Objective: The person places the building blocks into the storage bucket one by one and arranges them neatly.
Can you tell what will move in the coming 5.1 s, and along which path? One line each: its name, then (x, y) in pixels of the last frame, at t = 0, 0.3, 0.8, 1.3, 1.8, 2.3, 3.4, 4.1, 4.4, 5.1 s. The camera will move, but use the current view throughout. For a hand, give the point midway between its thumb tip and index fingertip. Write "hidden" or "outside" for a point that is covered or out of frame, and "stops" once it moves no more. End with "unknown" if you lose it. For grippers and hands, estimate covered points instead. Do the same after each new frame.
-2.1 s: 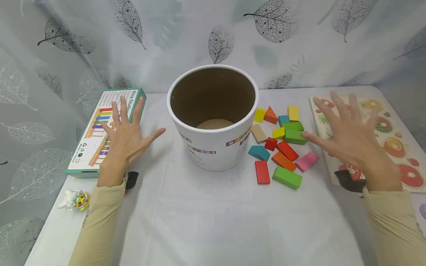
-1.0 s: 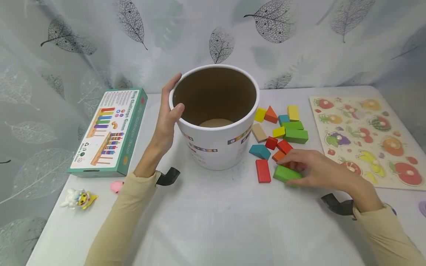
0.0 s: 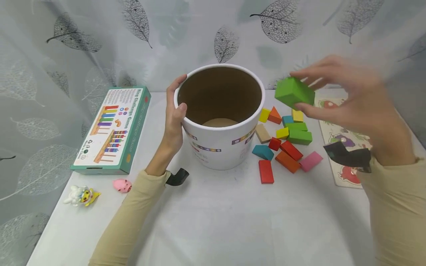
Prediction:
green rectangular block: (295, 93) (255, 78) (240, 80) hidden hidden hidden hidden hidden hidden hidden
red rectangular block: (266, 171) (266, 171) (266, 171) (266, 171) (266, 171) (266, 172) (284, 134) (246, 85) (241, 85) hidden
right hand: (296, 94) (259, 78) (242, 78) (246, 87) (277, 141) (269, 174) (287, 137) (249, 86) (244, 85) (287, 87)

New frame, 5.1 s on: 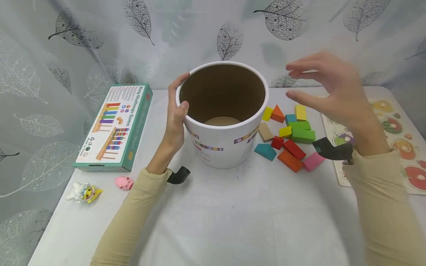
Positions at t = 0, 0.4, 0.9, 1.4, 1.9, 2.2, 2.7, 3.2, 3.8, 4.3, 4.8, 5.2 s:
green rectangular block: (304, 136) (304, 136) (303, 136) (311, 119) (283, 64) (240, 81) (239, 83) hidden hidden hidden hidden hidden
teal wedge block: (265, 151) (265, 151) (265, 151) (265, 151) (265, 151) (265, 151) (265, 151) (265, 151) (265, 151) (264, 150) (265, 149) (289, 100)
right hand: (291, 85) (301, 121) (302, 137) (311, 120) (287, 64) (240, 80) (238, 84) (256, 85) (275, 131) (265, 151) (267, 150) (291, 104)

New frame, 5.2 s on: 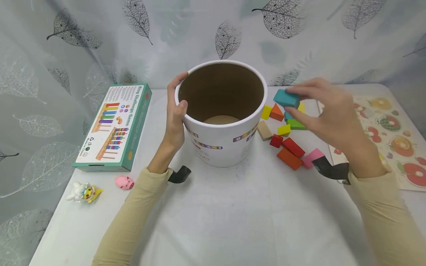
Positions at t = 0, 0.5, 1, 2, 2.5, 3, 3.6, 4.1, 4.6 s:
teal wedge block: (287, 98) (245, 74) (241, 80) (230, 120) stops
orange rectangular block: (290, 159) (290, 159) (290, 159) (290, 159) (287, 161) (286, 170) (289, 155) (282, 80) (244, 79)
right hand: (289, 102) (252, 75) (247, 82) (288, 138) (283, 162) (283, 172) (288, 157) (284, 83) (245, 81)

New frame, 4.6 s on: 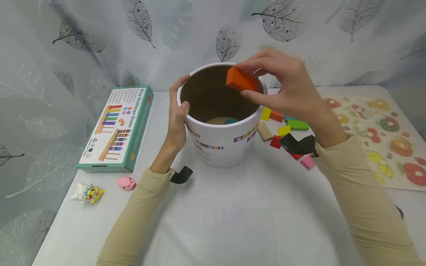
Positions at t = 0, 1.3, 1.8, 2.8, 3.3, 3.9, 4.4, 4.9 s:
red rectangular block: (296, 154) (296, 154) (292, 148) (300, 98) (233, 83) (213, 122) stops
right hand: (244, 82) (297, 130) (293, 150) (304, 99) (239, 83) (235, 85) (278, 71) (270, 117)

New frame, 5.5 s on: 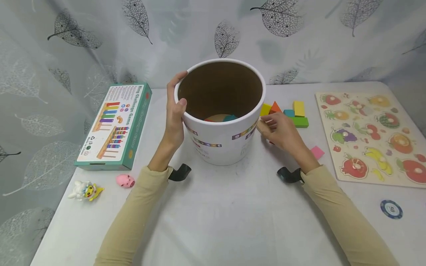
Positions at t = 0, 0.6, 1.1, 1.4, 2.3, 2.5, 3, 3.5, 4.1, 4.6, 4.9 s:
plain wooden block: (263, 127) (264, 127) (290, 74) (256, 68) hidden hidden hidden hidden hidden hidden hidden
pink rectangular block: (317, 152) (317, 152) (317, 152) (317, 152) (317, 152) (317, 152) (317, 152) (311, 154) (304, 151) (304, 82) (263, 66)
right hand: (264, 125) (266, 125) (291, 72) (260, 67) (251, 67) (273, 68) (301, 142) (310, 160) (303, 153) (305, 87) (267, 68)

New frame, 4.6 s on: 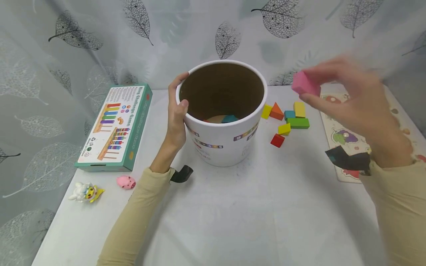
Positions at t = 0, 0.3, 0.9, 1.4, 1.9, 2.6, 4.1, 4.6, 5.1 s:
pink rectangular block: (306, 84) (265, 68) (248, 84) (233, 117) stops
green rectangular block: (298, 123) (298, 123) (298, 123) (298, 123) (298, 123) (301, 131) (240, 82) hidden hidden
right hand: (306, 89) (269, 69) (252, 74) (288, 60) (296, 112) (298, 133) (236, 84) (251, 72) (296, 71)

